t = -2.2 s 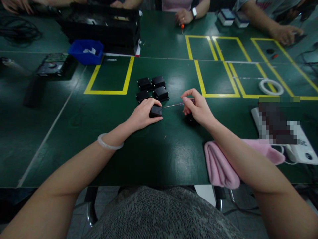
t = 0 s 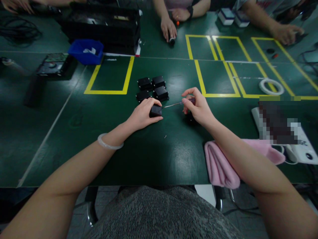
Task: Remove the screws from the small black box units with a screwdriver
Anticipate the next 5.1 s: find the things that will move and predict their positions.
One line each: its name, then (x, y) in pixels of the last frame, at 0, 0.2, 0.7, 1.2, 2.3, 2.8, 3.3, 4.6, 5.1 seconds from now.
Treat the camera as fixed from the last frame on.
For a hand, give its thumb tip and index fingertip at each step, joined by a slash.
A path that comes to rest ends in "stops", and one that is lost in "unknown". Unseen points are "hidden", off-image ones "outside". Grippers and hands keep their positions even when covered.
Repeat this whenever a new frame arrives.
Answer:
right hand: (180, 99)/(183, 97) (181, 97)/(183, 99) (180, 98)/(183, 98) (179, 99)/(183, 97) (180, 98)/(183, 99) (181, 97)/(183, 99) (180, 98)/(183, 100) (178, 98)/(185, 101) (175, 90)/(182, 98)

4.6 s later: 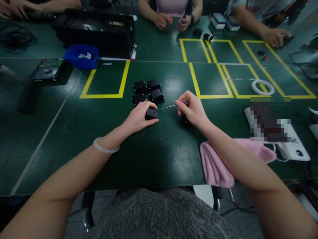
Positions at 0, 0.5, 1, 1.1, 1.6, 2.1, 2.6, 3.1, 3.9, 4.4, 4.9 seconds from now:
right hand: (173, 101)/(179, 103) (169, 93)/(176, 100) (171, 96)/(176, 96) (172, 96)/(177, 97) (173, 96)/(177, 98) (174, 95)/(178, 99) (175, 94)/(177, 101) (175, 94)/(177, 101) (175, 95)/(177, 99) (172, 97)/(177, 98) (172, 98)/(177, 98)

